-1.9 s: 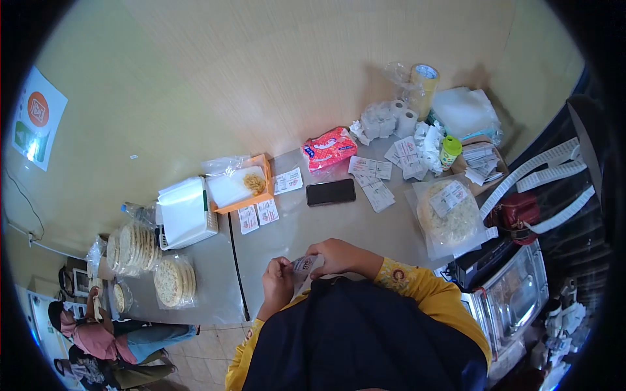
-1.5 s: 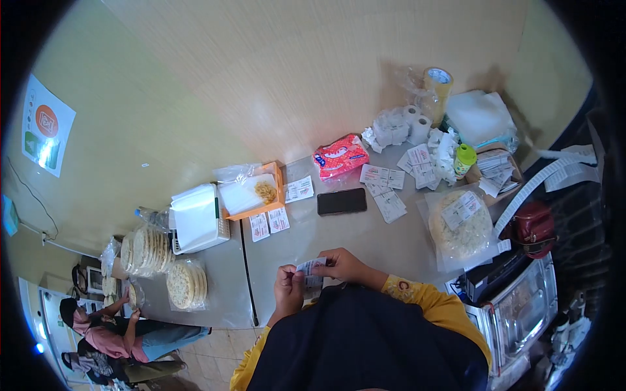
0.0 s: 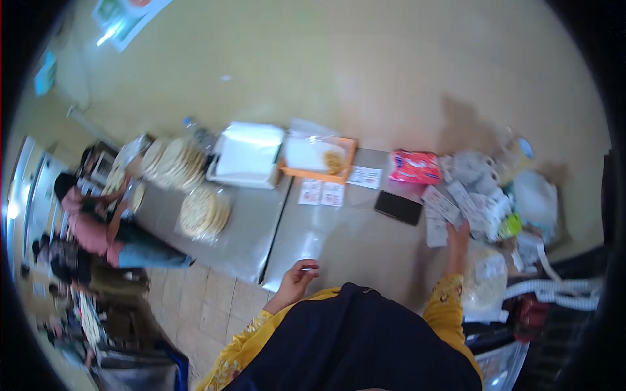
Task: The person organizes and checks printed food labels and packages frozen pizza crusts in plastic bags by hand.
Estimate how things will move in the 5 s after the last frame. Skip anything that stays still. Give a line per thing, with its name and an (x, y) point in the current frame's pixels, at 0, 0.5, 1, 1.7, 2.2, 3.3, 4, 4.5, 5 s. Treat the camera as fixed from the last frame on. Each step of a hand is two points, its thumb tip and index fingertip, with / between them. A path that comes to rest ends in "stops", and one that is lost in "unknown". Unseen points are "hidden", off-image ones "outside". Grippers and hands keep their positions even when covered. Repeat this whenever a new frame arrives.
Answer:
clear plastic bag: hidden (249, 154) (249, 154) (248, 156) (185, 234) (243, 342) (270, 344) (237, 318) (181, 277)
left hand: (312, 273)/(315, 264) (234, 275)/(236, 269) (180, 272)/(182, 268) (191, 266)/(193, 263) (175, 248)/(163, 222) (235, 341)/(237, 338) (247, 342)/(261, 332) (221, 323)/(226, 306) (165, 288)/(170, 273)
right hand: (448, 224)/(466, 218) (360, 227)/(362, 225) (234, 176)/(233, 166) (258, 163)/(260, 161) (203, 245)/(210, 247) (243, 347)/(263, 346) (294, 341)/(296, 337) (240, 332)/(246, 327) (206, 225)/(212, 221)

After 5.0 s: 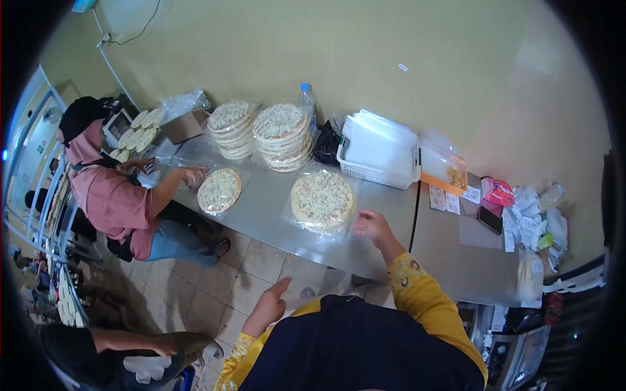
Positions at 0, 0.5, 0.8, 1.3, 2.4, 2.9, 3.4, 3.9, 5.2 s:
clear plastic bag: (318, 284) (252, 260) (242, 251) (227, 234) (444, 240) (438, 233) (424, 243) (395, 240) (447, 249)
wrapped frozen pizza: (322, 197) (322, 197) (337, 208) hidden hidden hidden hidden (397, 243) (447, 250)
left hand: (280, 302)/(290, 280) (225, 268)/(234, 248) (214, 259)/(222, 237) (191, 237)/(191, 208) (432, 246)/(447, 228) (420, 255)/(441, 245) (411, 265)/(408, 262) (402, 276)/(401, 272) (360, 157)/(348, 147)
right hand: (358, 216)/(357, 212) (332, 194)/(335, 190) (364, 202)/(358, 200) unknown

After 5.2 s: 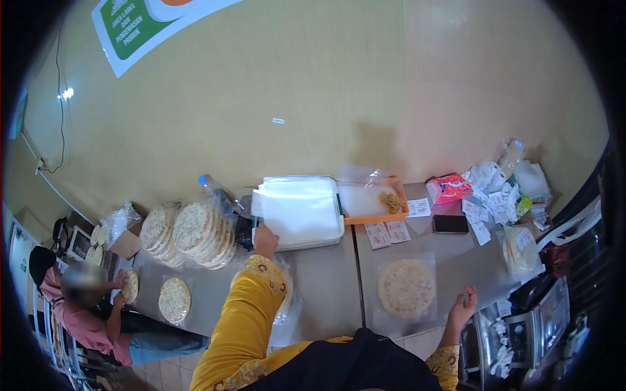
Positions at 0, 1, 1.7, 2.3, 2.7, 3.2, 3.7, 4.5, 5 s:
clear plastic bag: (295, 208) (310, 283) (277, 338) (242, 362) (238, 351) (219, 355) (209, 359) (165, 347) (230, 319)
wrapped frozen pizza: (285, 291) (285, 291) (285, 291) (285, 291) (285, 291) (285, 291) (285, 291) (268, 289) (341, 319)
left hand: (277, 232)/(262, 226) (274, 302)/(279, 304) (256, 342)/(250, 326) (245, 348)/(246, 344) (227, 351)/(219, 353) (206, 366)/(214, 354) (200, 377)/(201, 360) (161, 373)/(147, 348) (197, 326)/(190, 294)
right hand: (461, 297)/(466, 289) (353, 268)/(341, 274) (311, 331)/(317, 329) (266, 368)/(279, 363) (269, 333)/(276, 331) (270, 359)/(263, 360) (265, 298)/(270, 287) (278, 292)/(275, 283) (359, 310)/(340, 298)

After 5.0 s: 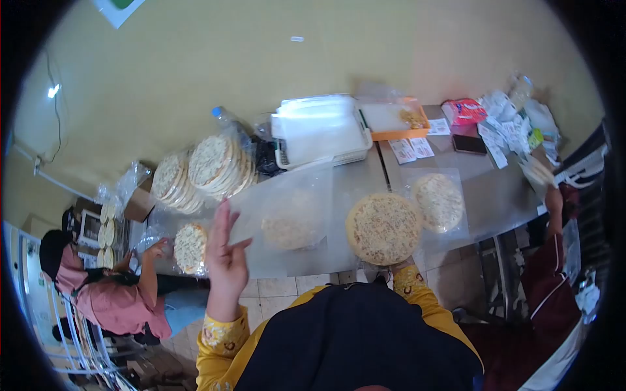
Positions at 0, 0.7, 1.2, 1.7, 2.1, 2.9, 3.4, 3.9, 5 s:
clear plastic bag: (282, 220) (386, 201) (383, 196) (392, 212) (384, 218) (441, 201) stops
wrapped frozen pizza: (383, 229) (416, 263) (402, 241) (399, 218) (385, 218) (440, 197) stops
clear plastic bag: hidden hidden hidden hidden hidden (329, 123) (320, 125) (325, 118) (278, 258)
left hand: (235, 248)/(227, 205) (379, 214)/(397, 192) (368, 228)/(380, 217) (380, 252)/(377, 250) (379, 263)/(376, 262) (373, 207)/(376, 196) (300, 150)/(283, 146) (290, 127)/(288, 130) (278, 272)/(272, 255)
right hand: (403, 216)/(381, 206) (440, 241)/(416, 235) (432, 228)/(408, 218) (426, 217)/(407, 201) (409, 228)/(398, 216) (436, 223)/(435, 220) (459, 244)/(461, 241) (474, 211)/(479, 205) (324, 260)/(336, 255)

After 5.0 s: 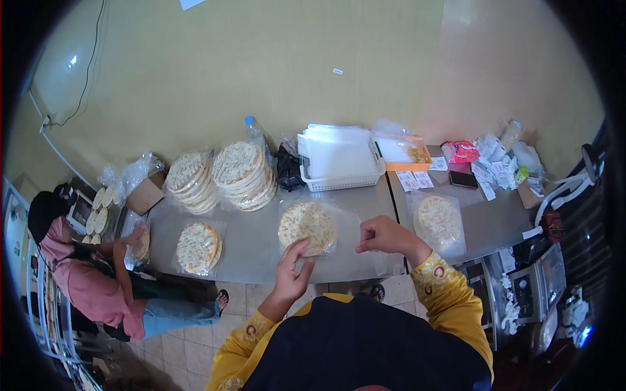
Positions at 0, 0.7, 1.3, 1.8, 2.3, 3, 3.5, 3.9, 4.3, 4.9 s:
clear plastic bag: (333, 235) (331, 272) (291, 294) (277, 309) (282, 319) (291, 301) (275, 318) (229, 296) (237, 201) (378, 211)
wrapped frozen pizza: (306, 228) (306, 228) (306, 228) (306, 228) (306, 228) (306, 228) (306, 230) (314, 230) (376, 229) (432, 273)
left hand: (313, 262)/(310, 245) (304, 284)/(313, 279) (274, 300)/(280, 289) (262, 307)/(265, 301) (265, 306)/(267, 298) (273, 331)/(274, 311) (274, 339)/(260, 323) (216, 339)/(207, 307) (241, 269)/(239, 226) (372, 243)/(387, 230)
right hand: (360, 249)/(369, 245) (352, 265)/(358, 260) (290, 295)/(288, 290) (285, 317)/(287, 308) (301, 322)/(300, 316) (317, 236)/(315, 230) (319, 221)/(321, 217) (331, 223)/(323, 219) (398, 209)/(376, 205) (457, 259)/(437, 250)

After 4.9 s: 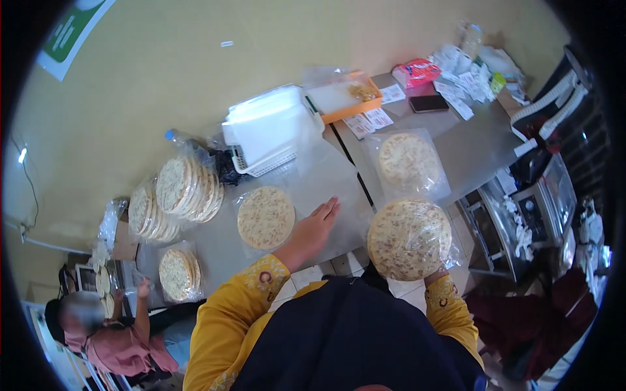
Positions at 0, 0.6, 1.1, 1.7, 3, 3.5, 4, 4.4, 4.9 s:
clear plastic bag: (318, 186) (328, 189) (338, 206) (336, 204) (408, 179) (411, 151) stops
wrapped frozen pizza: (409, 239) (369, 248) (359, 217) (336, 202) (408, 159) (395, 166) stops
clear plastic bag: hidden hidden hidden hidden (270, 126) (270, 126) (268, 124) (303, 217) (256, 277)
left hand: (323, 226)/(337, 204) (320, 227)/(334, 204) (315, 230)/(314, 223) (332, 242)/(327, 241) (391, 210)/(388, 206) (325, 227)/(322, 227) (314, 287)/(310, 288) (294, 241)/(258, 219) (262, 282)/(262, 278)
right hand: (433, 221)/(406, 213) (393, 221)/(365, 221) (385, 201)/(360, 194) (366, 200)/(350, 192) (435, 204)/(435, 209) (307, 132)/(302, 126) (288, 130)/(293, 128) (299, 224)/(304, 220) (285, 264)/(291, 263)

